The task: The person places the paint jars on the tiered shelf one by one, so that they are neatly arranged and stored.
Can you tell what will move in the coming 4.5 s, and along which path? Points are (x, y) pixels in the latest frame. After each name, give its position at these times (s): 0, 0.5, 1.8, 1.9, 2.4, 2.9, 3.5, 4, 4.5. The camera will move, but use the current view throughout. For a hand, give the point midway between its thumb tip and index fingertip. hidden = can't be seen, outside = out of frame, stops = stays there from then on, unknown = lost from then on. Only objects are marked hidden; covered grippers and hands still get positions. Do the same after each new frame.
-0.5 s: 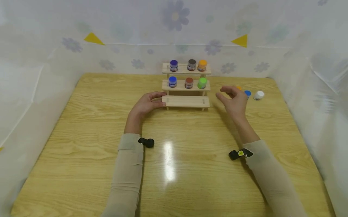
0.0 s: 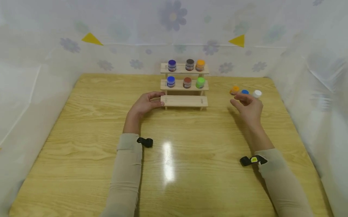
white paint jar: (257, 94) (257, 94) (253, 98) (252, 100) (239, 101) (221, 98) (198, 99) (177, 100) (171, 99)
right hand: (235, 97) (258, 99) (256, 98) (254, 99) (242, 100) (223, 98) (199, 99) (179, 100) (172, 98)

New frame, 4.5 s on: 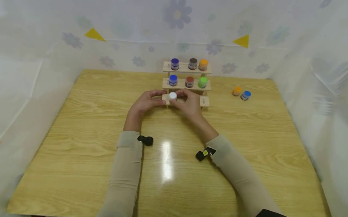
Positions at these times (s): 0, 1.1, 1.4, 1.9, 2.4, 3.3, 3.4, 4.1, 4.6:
light blue paint jar: (246, 95) (246, 95) (246, 95) (246, 95) (246, 95) (246, 95) (246, 95) (244, 95) (237, 95)
right hand: (174, 97) (194, 98) (203, 97) (217, 96) (234, 97) (251, 95) (250, 95) (246, 94) (239, 94)

